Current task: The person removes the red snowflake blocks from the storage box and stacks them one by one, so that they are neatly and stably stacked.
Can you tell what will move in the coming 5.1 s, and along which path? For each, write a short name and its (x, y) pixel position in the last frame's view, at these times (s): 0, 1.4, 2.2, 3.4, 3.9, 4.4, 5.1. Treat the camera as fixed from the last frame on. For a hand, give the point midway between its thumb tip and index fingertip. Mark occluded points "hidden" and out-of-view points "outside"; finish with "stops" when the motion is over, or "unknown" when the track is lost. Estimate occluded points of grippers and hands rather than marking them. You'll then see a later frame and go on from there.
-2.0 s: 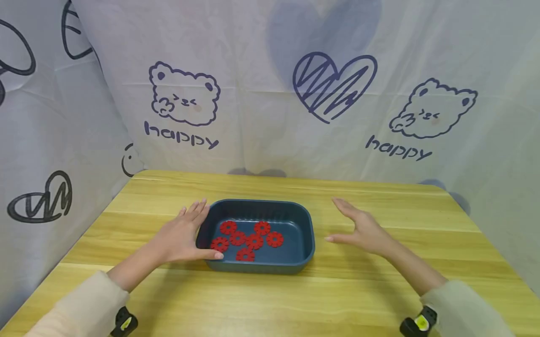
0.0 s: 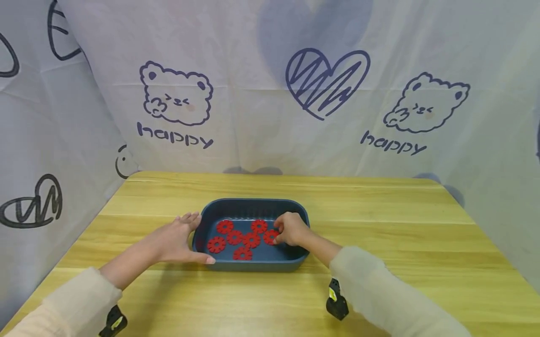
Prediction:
red snowflake block: (272, 237) (272, 236) (277, 225) (310, 221) (330, 226) (337, 240) (340, 244)
right hand: (271, 231) (272, 231) (279, 222) (310, 219) (329, 224) (337, 237) (338, 241)

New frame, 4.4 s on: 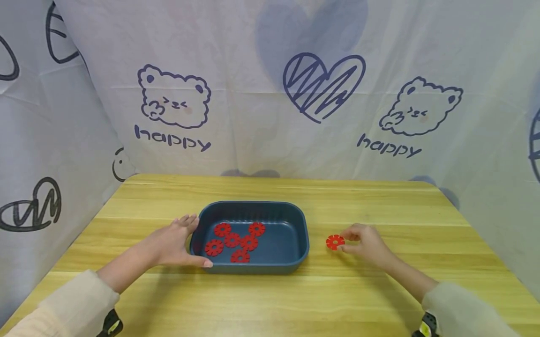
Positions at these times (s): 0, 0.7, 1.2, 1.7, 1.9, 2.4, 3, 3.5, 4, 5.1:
right hand: (334, 239) (336, 243) (336, 244) (338, 241) (336, 233) (322, 217) (297, 206) (276, 204) (260, 210) (258, 226)

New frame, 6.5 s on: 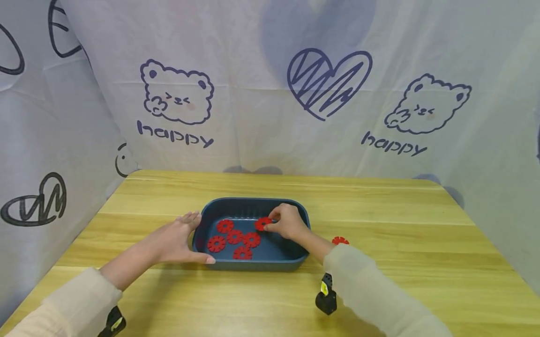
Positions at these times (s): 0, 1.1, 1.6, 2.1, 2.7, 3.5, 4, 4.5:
red snowflake block: (264, 224) (278, 220) (290, 221) (303, 221) (326, 227) (339, 240) stops
right hand: (265, 221) (279, 218) (290, 220) (303, 219) (326, 226) (338, 238) stops

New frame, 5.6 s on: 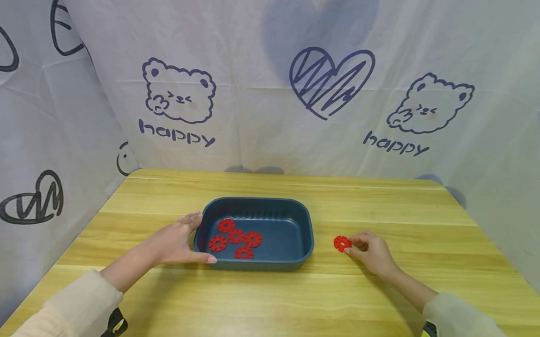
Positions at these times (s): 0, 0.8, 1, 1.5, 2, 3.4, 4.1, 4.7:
right hand: (342, 242) (344, 228) (341, 215) (315, 207) (289, 212) (255, 235) stops

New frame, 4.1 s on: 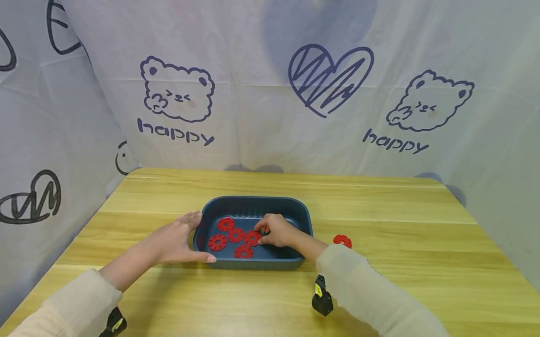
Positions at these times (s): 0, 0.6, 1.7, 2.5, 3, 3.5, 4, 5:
red snowflake block: (253, 239) (254, 239) (269, 236) (283, 231) (298, 228) (313, 224) (330, 227) (343, 241)
right hand: (256, 234) (257, 235) (270, 232) (285, 227) (298, 224) (312, 221) (329, 224) (342, 238)

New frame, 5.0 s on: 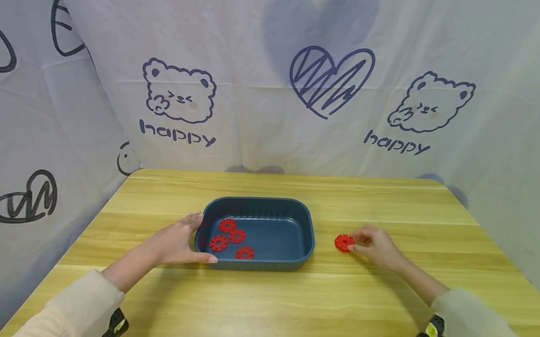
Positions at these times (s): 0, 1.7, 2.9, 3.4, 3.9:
right hand: (343, 239) (343, 241) (306, 208) (281, 215) (259, 233)

